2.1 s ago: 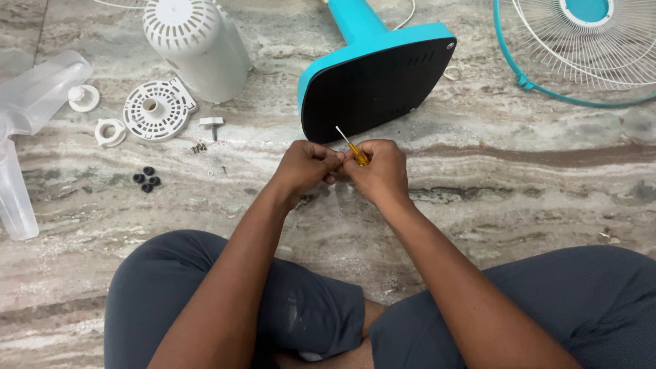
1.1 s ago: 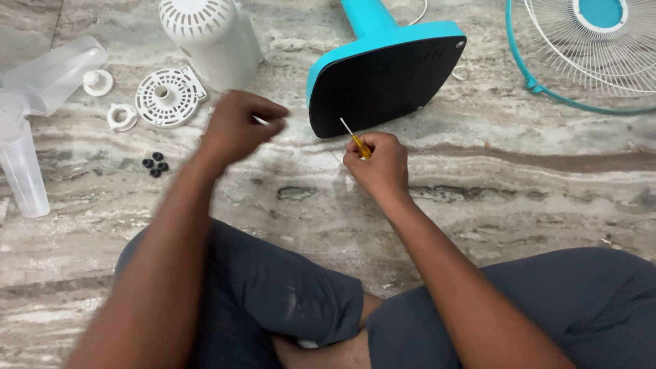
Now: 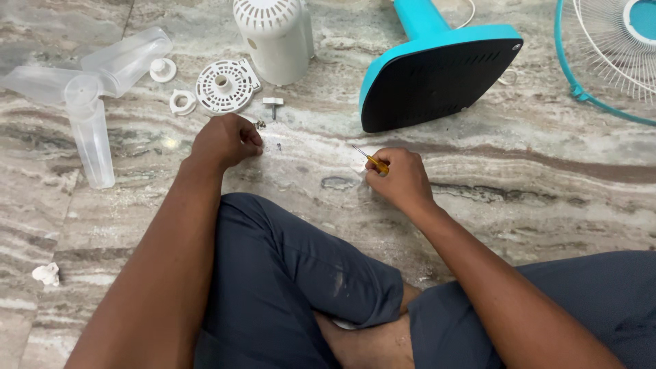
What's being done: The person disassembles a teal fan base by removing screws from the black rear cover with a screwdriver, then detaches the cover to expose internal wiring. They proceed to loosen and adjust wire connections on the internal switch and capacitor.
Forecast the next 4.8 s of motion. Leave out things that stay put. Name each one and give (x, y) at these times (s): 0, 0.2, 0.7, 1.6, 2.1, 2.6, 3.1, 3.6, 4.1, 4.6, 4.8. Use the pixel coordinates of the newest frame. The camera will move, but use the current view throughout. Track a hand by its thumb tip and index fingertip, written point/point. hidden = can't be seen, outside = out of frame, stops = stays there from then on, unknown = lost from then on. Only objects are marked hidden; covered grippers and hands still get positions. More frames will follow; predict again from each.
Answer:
yellow-handled screwdriver: (374, 162) (369, 163) (370, 165) (287, 132) (288, 132) (286, 131) (285, 131) (286, 130) (295, 140) (395, 140) (507, 122)
left hand: (256, 152)/(255, 145) (258, 151)/(256, 144) (254, 146)/(255, 140) (273, 145)/(269, 134) (272, 143)/(269, 134) (273, 142)/(269, 133) (272, 142)/(268, 132) (271, 143)/(269, 134) (276, 131)/(272, 124) (353, 114)/(332, 72) (381, 114)/(348, 56)
right hand: (369, 172)/(371, 169) (366, 174)/(367, 170) (365, 175)/(367, 171) (291, 138)/(288, 118) (285, 143)/(288, 135) (281, 141)/(285, 135) (279, 142)/(283, 134) (279, 143)/(284, 132) (290, 154)/(296, 138) (396, 162)/(396, 154) (494, 138)/(491, 134)

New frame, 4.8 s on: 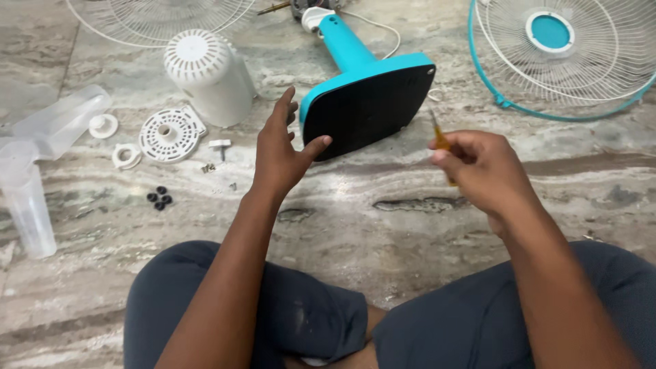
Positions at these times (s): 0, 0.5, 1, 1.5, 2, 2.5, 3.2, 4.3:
yellow-handled screwdriver: (441, 140) (410, 157) (386, 175) (382, 176) (381, 173) stops
teal fan base with black cover: (367, 105) (344, 112) (334, 110) stops
left hand: (328, 141)/(290, 89) (290, 133)/(281, 99) (339, 133)/(358, 79) (337, 120)/(372, 74) (328, 123)/(371, 75) (329, 123)/(373, 75) (331, 126)/(372, 77) (337, 125)/(371, 79)
right hand: (432, 155)/(430, 151) (411, 171)/(417, 172) (382, 183)/(388, 188) (381, 189)/(381, 188) (382, 192)/(381, 186) (385, 192)/(390, 182) (380, 185)/(390, 182) (388, 182)/(382, 187)

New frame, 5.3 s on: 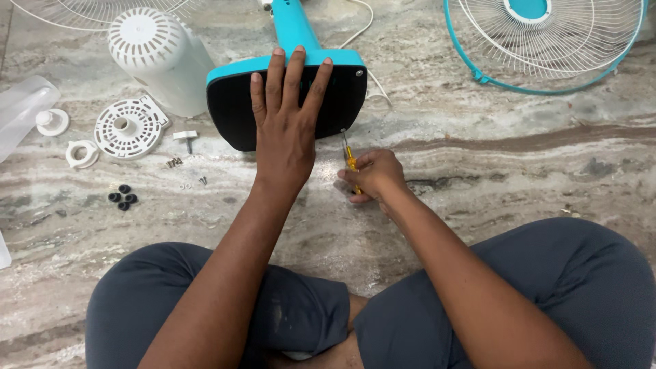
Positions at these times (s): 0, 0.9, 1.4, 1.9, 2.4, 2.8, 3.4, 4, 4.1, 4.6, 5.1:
yellow-handled screwdriver: (351, 161) (351, 158) (388, 134) (375, 105) (363, 93) (364, 105) (365, 152) (356, 161) stops
teal fan base with black cover: (286, 96) (287, 94) (293, 95) (273, 93) (248, 83) (243, 88) (249, 101) (260, 104) stops
left hand: (295, 110)/(327, 60) (294, 107)/(326, 59) (331, 137)/(335, 114) (271, 141)/(319, 136) (304, 112)/(307, 115) (308, 112)/(316, 107) (315, 127)/(314, 122) (322, 133)/(320, 134) stops
right hand: (341, 173)/(355, 168) (348, 174)/(359, 168) (386, 140)/(380, 145) (363, 105)/(357, 105) (334, 101)/(345, 102) (375, 123)/(368, 132) (363, 173)/(368, 162) (364, 176)/(365, 173) stops

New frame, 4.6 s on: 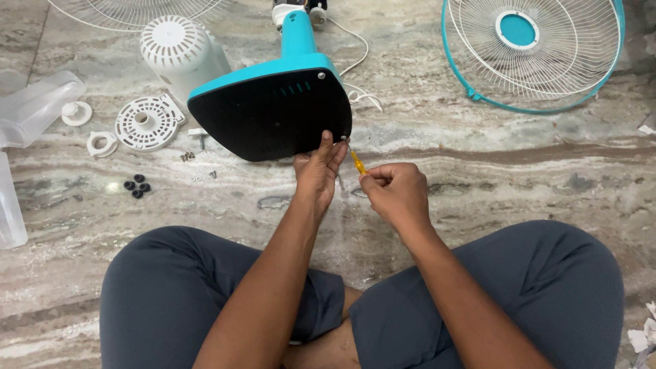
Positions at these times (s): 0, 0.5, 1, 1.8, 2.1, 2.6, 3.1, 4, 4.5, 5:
teal fan base with black cover: (274, 105) (275, 105) (281, 104) (281, 104) (281, 103) (284, 103) stops
small metal screw: (343, 137) (343, 137) (350, 136) (353, 133) (352, 133) (355, 132) stops
left hand: (330, 133)/(321, 137) (331, 131)/(325, 134) (349, 142)/(342, 135) (351, 143)/(345, 134) (351, 142)/(345, 135) (352, 143)/(348, 136) (335, 130)/(342, 137) (336, 133)/(340, 144) stops
right hand: (364, 177)/(366, 174) (363, 176)/(367, 172) (356, 183)/(364, 180) (348, 187)/(363, 181) (361, 186)/(355, 182) (351, 183)/(360, 181) (366, 184)/(356, 185) (358, 175)/(360, 172) (362, 178)/(368, 164) (378, 171)/(366, 158)

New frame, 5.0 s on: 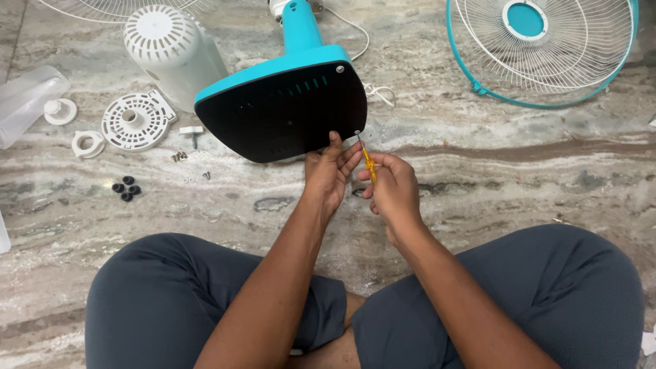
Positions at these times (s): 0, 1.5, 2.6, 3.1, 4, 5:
yellow-handled screwdriver: (369, 164) (364, 170) (360, 172) (366, 166) (394, 132) (386, 127)
left hand: (336, 130)/(342, 140) (338, 130)/(341, 141) (360, 144)/(351, 133) (358, 142)/(346, 131) (336, 130)/(343, 128) (339, 132)/(344, 131)
right hand: (377, 169)/(365, 156) (353, 179)/(375, 153) (361, 183)/(370, 160) (353, 183)/(370, 156) (360, 131)/(365, 134) (360, 132)/(365, 138)

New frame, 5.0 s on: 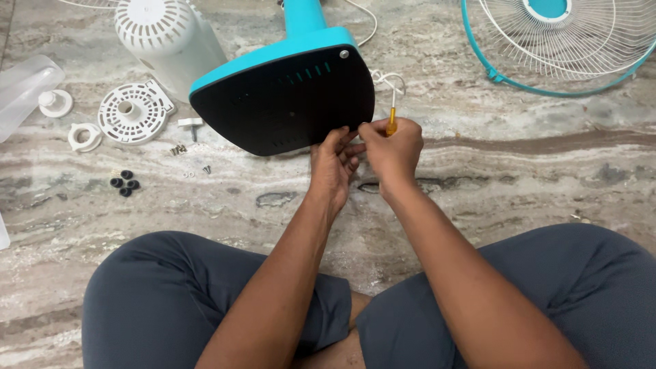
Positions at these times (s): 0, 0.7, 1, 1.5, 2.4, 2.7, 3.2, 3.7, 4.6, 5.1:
yellow-handled screwdriver: (392, 122) (389, 128) (385, 128) (369, 136) (311, 165) (308, 169) (293, 181) (233, 143) (224, 149) (223, 150)
small metal screw: hidden (359, 130) (359, 131) (338, 146) (297, 179) (295, 184) hidden hidden hidden hidden
left hand: (343, 128)/(349, 126) (350, 131)/(359, 135) (355, 131)/(359, 135) (328, 147)/(325, 147) (198, 170)/(188, 171) (195, 164)/(186, 167) (191, 171)/(182, 170) (202, 153)/(196, 146) (210, 155)/(210, 143) (211, 156)/(210, 143)
right hand: (365, 127)/(369, 134) (360, 135)/(360, 135) (361, 138)/(362, 137) (344, 151)/(347, 149) (297, 181)/(300, 176) (298, 185)/(299, 179) (282, 194)/(281, 188) (226, 157)/(226, 152) stops

